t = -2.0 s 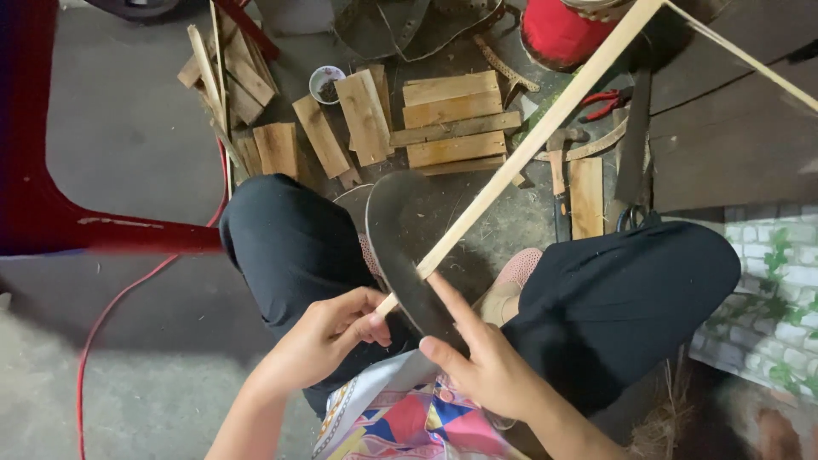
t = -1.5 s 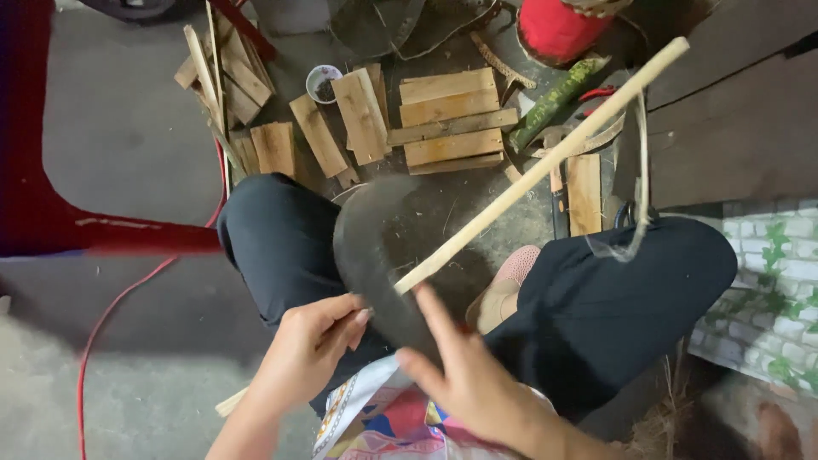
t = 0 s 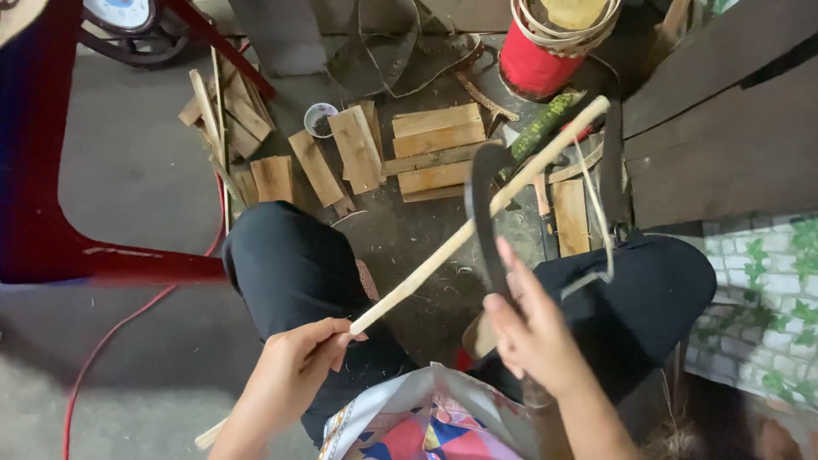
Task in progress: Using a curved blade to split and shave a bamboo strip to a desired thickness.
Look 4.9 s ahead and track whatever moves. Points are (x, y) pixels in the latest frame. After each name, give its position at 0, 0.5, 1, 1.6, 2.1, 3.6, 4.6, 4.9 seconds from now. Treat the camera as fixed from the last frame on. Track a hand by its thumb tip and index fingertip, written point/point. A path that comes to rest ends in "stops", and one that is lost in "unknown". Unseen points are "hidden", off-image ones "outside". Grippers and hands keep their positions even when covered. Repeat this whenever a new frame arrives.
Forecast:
curved billhook blade: (493, 271) (493, 292) (528, 285) (582, 277) (527, 323) (493, 226) (575, 217) (542, 236)
long pale bamboo strip: (412, 284) (438, 286) (502, 244) (511, 257) (482, 276) (305, 298) (341, 256) (350, 264)
left hand: (342, 337)/(362, 342) (334, 346)/(356, 338) (370, 387)/(353, 393) (458, 364)/(435, 364) (494, 395)/(517, 374) (301, 307)/(313, 321) (329, 265)/(350, 277) (342, 267)/(365, 289)
right hand: (488, 300)/(500, 240) (494, 305)/(469, 252) (534, 275)/(501, 230) (601, 279)/(551, 216) (529, 300)/(497, 250) (511, 254)/(473, 215) (623, 267)/(489, 229) (572, 257)/(466, 246)

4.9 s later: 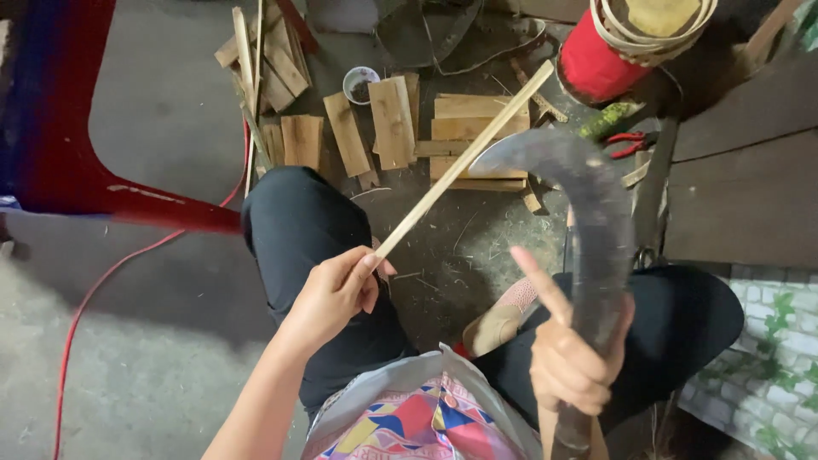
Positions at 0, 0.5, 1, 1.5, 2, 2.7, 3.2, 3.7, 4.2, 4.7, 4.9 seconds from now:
curved billhook blade: (601, 268) (512, 308) (476, 296) (438, 292) (428, 299) (426, 309) (426, 314) (422, 319) (521, 285) (519, 281) (471, 292)
long pale bamboo strip: (381, 253) (427, 249) (484, 266) (449, 276) (415, 292) (412, 307) (401, 313) (392, 320) (362, 322) (415, 294) (398, 296)
left hand: (373, 255)/(392, 281) (402, 280)/(397, 274) (430, 297)/(423, 288) (417, 294)/(424, 305) (414, 303)/(417, 312) (411, 316)/(420, 324) (406, 322)/(408, 333) (398, 328)/(407, 337) (368, 330)/(371, 345) (425, 294)/(430, 310) (440, 289)/(437, 304)
right hand: (629, 297)/(512, 261) (512, 326)/(501, 254) (486, 317)/(465, 257) (440, 336)/(463, 263) (434, 353)/(465, 286) (435, 366)/(461, 293) (438, 371)/(462, 297) (433, 376)/(457, 296) (517, 318)/(542, 261) (510, 311)/(530, 254) (468, 336)/(498, 275)

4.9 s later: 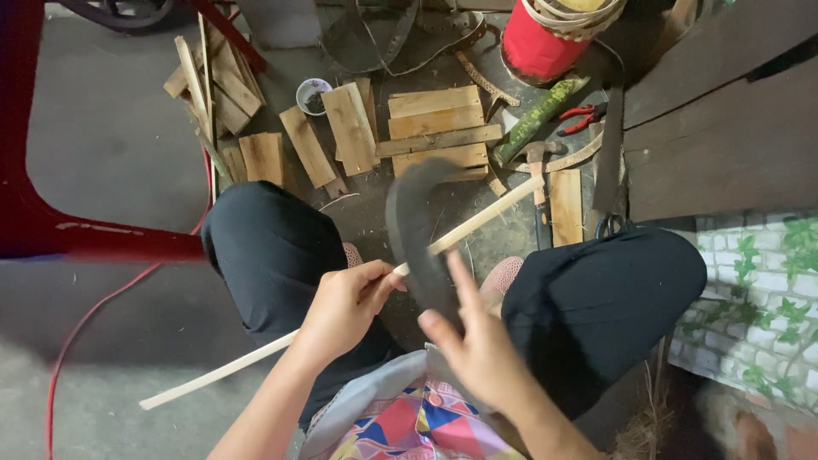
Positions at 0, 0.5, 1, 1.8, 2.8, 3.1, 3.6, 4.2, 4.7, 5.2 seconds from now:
curved billhook blade: (427, 275) (404, 284) (387, 291) (391, 286) (454, 266) (410, 280) (426, 273) (382, 295) (353, 322) (336, 342)
long pale bamboo strip: (358, 290) (333, 310) (325, 315) (309, 317) (326, 297) (332, 301) (365, 285) (341, 309) (337, 332) (331, 355)
left hand: (398, 277)/(399, 292) (375, 294)/(377, 312) (363, 299)/(368, 317) (353, 299)/(360, 312) (357, 282)/(368, 295) (365, 284)/(372, 299) (385, 276)/(394, 270) (366, 295)/(373, 313) (344, 330)/(354, 346) (329, 358)/(345, 370)
right hand: (428, 316)/(452, 255) (408, 328)/(433, 272) (397, 342)/(421, 281) (401, 332)/(422, 266) (452, 301)/(460, 239) (413, 321)/(424, 255) (427, 303)/(431, 244) (392, 338)/(400, 296) (372, 381)/(378, 323) (368, 399)/(374, 345)

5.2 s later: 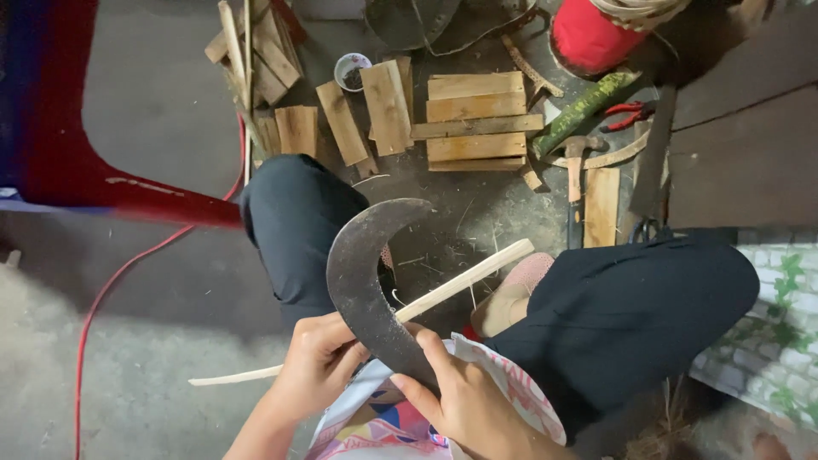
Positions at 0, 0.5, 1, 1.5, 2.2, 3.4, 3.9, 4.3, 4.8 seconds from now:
curved billhook blade: (371, 319) (465, 278) (388, 300) (397, 295) (407, 293) (561, 244) (412, 286) (416, 276) (444, 262)
long pale bamboo strip: (366, 332) (305, 332) (354, 320) (332, 319) (331, 325) (304, 323) (349, 313) (325, 323) (316, 324)
left hand: (364, 334)/(379, 348) (369, 292)/(381, 293) (385, 310)/(396, 325) (377, 307)/(384, 317) (372, 314)/(392, 307) (368, 284)/(378, 284) (393, 292)/(416, 289) (393, 291)/(406, 297) (402, 285)/(405, 282)
right hand: (398, 379)/(407, 326) (467, 351)/(479, 301) (404, 367)/(422, 322) (411, 361)/(430, 319) (419, 358)/(433, 321) (547, 284)/(530, 256) (425, 342)/(435, 286) (423, 334)/(454, 257) (447, 310)/(460, 244)

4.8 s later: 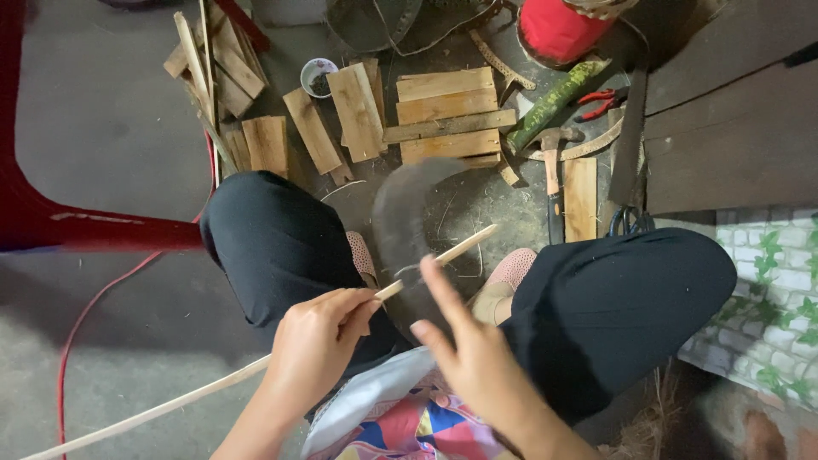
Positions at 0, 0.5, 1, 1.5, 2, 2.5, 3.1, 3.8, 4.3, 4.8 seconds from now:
curved billhook blade: (412, 279) (461, 295) (474, 279) (430, 290) (458, 275) (451, 283) (389, 312) (375, 330) (376, 323) (410, 301)
long pale bamboo strip: (284, 354) (324, 327) (363, 302) (384, 292) (381, 295) (387, 288) (382, 313) (387, 335) (376, 339) (359, 348)
left hand: (372, 304)/(376, 300) (385, 299)/(390, 304) (368, 311)/(348, 258) (389, 298)/(400, 306) (372, 302)/(387, 312) (406, 280)/(413, 302) (389, 312)/(407, 320) (373, 348)/(372, 367) (362, 351)/(353, 374) (352, 350)/(376, 360)
right hand: (418, 328)/(427, 259) (472, 350)/(477, 260) (476, 304)/(471, 237) (443, 336)/(441, 259) (461, 304)/(459, 237) (453, 312)/(459, 241) (402, 362)/(420, 292) (398, 401)/(420, 316) (400, 398)/(421, 315) (423, 373)/(445, 296)

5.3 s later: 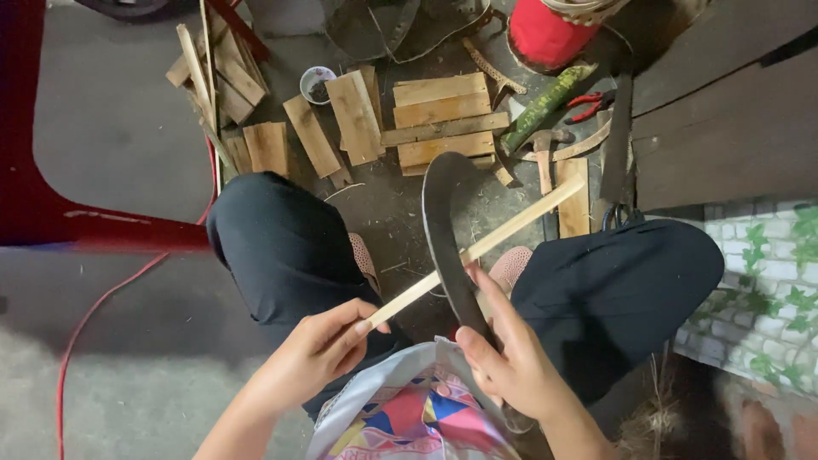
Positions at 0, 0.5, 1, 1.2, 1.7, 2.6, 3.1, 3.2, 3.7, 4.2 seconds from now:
curved billhook blade: (455, 284) (429, 288) (399, 299) (403, 295) (394, 304) (454, 282) (391, 310) (393, 309) (405, 301) (529, 273)
long pale bamboo strip: (371, 322) (385, 287) (386, 303) (383, 303) (388, 301) (380, 312) (412, 299) (412, 299) (415, 295) (381, 295)
left hand: (368, 321)/(383, 340) (407, 271)/(405, 300) (391, 294)/(393, 316) (396, 291)/(399, 307) (406, 268)/(415, 279) (400, 289)/(409, 298) (414, 300)/(421, 286) (413, 300)/(423, 283) (404, 295)/(415, 289) (386, 283)/(389, 310)
right hand: (460, 332)/(465, 267) (439, 341)/(464, 264) (414, 357)/(422, 276) (420, 354)/(429, 273) (414, 369)/(429, 281) (459, 345)/(492, 266) (415, 365)/(427, 291) (415, 366)/(430, 282) (419, 361)/(418, 289) (518, 334)/(558, 249)

